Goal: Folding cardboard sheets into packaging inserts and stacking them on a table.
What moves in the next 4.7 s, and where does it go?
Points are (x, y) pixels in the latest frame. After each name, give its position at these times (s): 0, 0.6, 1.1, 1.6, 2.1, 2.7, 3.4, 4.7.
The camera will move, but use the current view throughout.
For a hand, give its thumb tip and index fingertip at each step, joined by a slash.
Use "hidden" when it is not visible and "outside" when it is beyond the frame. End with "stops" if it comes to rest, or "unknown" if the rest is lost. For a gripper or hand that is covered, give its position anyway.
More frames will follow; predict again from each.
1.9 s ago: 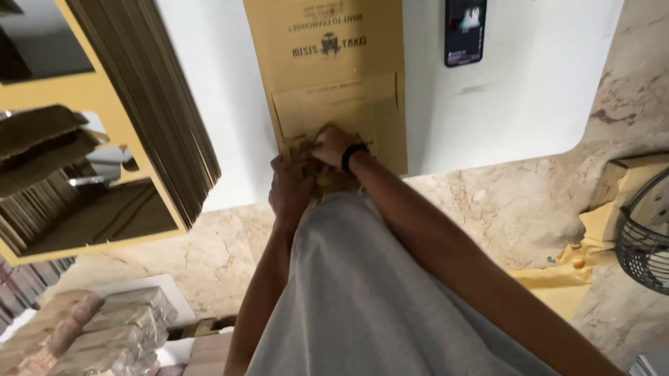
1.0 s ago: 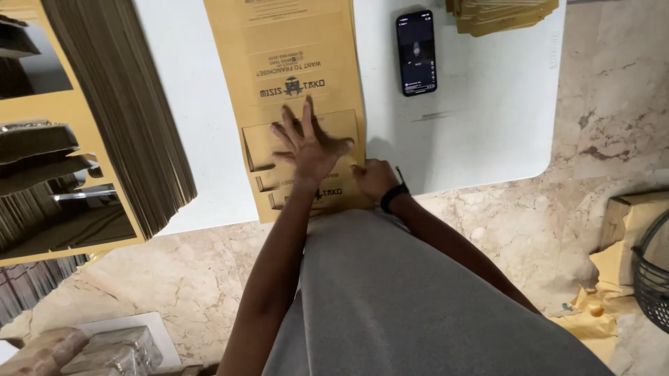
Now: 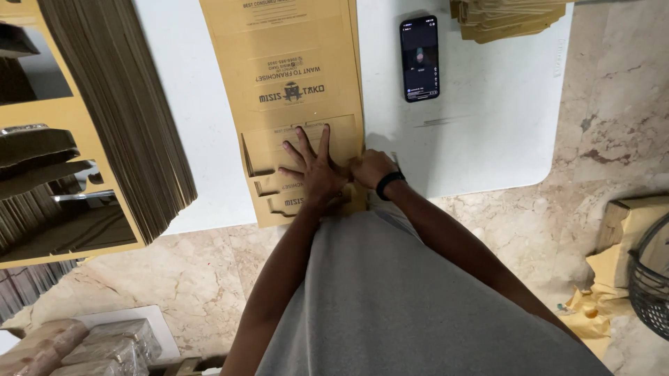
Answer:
bundle of large die-cut cardboard sheets: (296, 109) (293, 105) (296, 107) (298, 109) (295, 106) (296, 110) (288, 110) (294, 125)
bunch of printed cardboard box blanks: (303, 167) (301, 164) (303, 163) (303, 166) (299, 164) (300, 170) (297, 173) (333, 176)
left hand: (351, 163)/(324, 123) (341, 171)/(326, 125) (336, 175)/(333, 135) (338, 180)/(332, 137) (343, 193)/(339, 141) (343, 194)/(338, 140) (299, 174)/(293, 170) (288, 133)/(274, 128)
right hand: (348, 160)/(359, 171) (339, 161)/(358, 180) (345, 164)/(355, 161) (355, 154)/(344, 168) (343, 139)/(350, 154) (356, 145)/(349, 159) (337, 170)/(338, 158) (351, 157)/(349, 146)

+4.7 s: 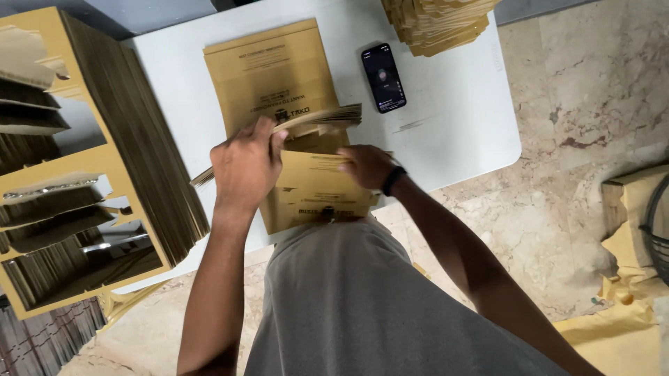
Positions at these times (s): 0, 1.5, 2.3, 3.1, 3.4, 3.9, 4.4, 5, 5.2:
bundle of large die-cut cardboard sheets: (287, 127) (299, 87) (292, 151) (287, 135) stops
bunch of printed cardboard box blanks: (329, 183) (468, 102) stops
left hand: (284, 134)/(272, 133) (282, 144)/(282, 111) unknown
right hand: (342, 165)/(339, 157) (403, 175)/(404, 163) (372, 192)/(374, 192) (343, 195)/(344, 187) (343, 194)/(344, 186) (342, 190)/(347, 185) (336, 196)/(348, 180) (256, 170)/(266, 185) (249, 166)/(262, 180)

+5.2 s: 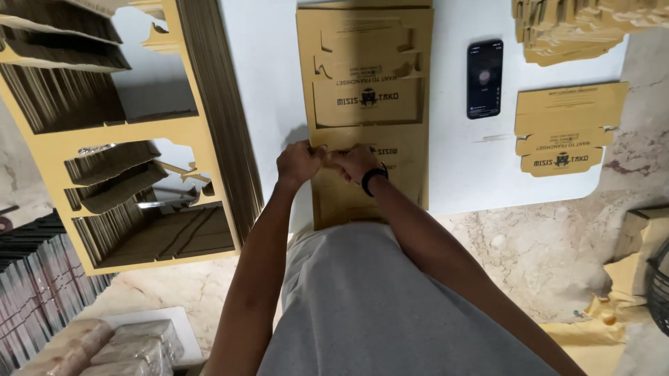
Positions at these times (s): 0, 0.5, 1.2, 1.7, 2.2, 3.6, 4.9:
left hand: (322, 147)/(315, 155) (329, 156)/(323, 161) (315, 170)/(305, 169) (325, 184)/(318, 175) (318, 193)/(306, 190) (321, 175)/(310, 171) (334, 169)/(328, 173)
right hand: (327, 156)/(338, 174) (331, 165)/(342, 174) (320, 164)/(339, 177) (324, 179)/(337, 182) (334, 195)/(344, 198) (336, 185)/(343, 193) (334, 166)/(341, 177)

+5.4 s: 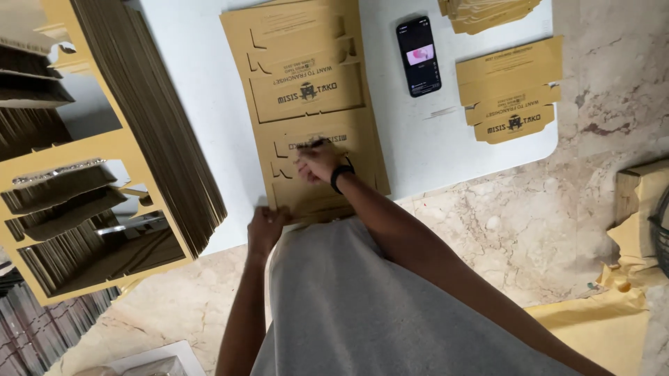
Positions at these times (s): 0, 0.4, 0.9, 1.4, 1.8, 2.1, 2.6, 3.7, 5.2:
left hand: (288, 210)/(272, 209) (286, 223)/(282, 224) (274, 225)/(291, 222) (286, 223)/(301, 225) (335, 218)/(331, 216) (345, 205)/(337, 206) (344, 203)/(347, 209) (348, 185)/(367, 144) (355, 133)/(300, 103)
right hand: (298, 157)/(297, 171) (316, 210)/(333, 200) (318, 216)/(332, 213) (317, 213)/(333, 214) (320, 206)/(339, 210) (321, 202)/(337, 205) (321, 205)/(332, 205) (379, 202)/(377, 219) (367, 140)/(369, 136)

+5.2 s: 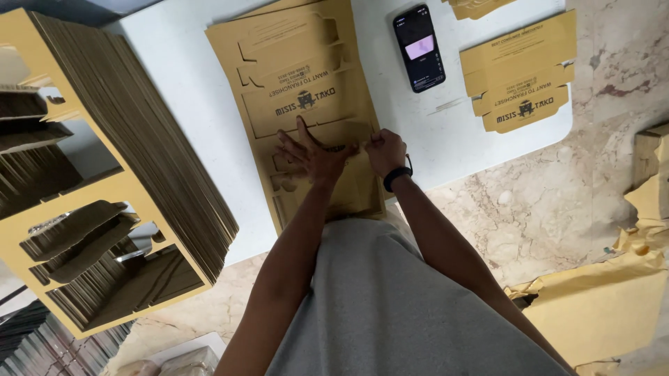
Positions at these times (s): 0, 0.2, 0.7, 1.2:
left hand: (356, 142)/(297, 116) (353, 141)/(297, 118) (342, 137)/(290, 115) (369, 158)/(309, 127)
right hand: (370, 144)/(372, 139) (364, 146)/(369, 145) (353, 142)/(356, 145) (375, 157)/(374, 154)

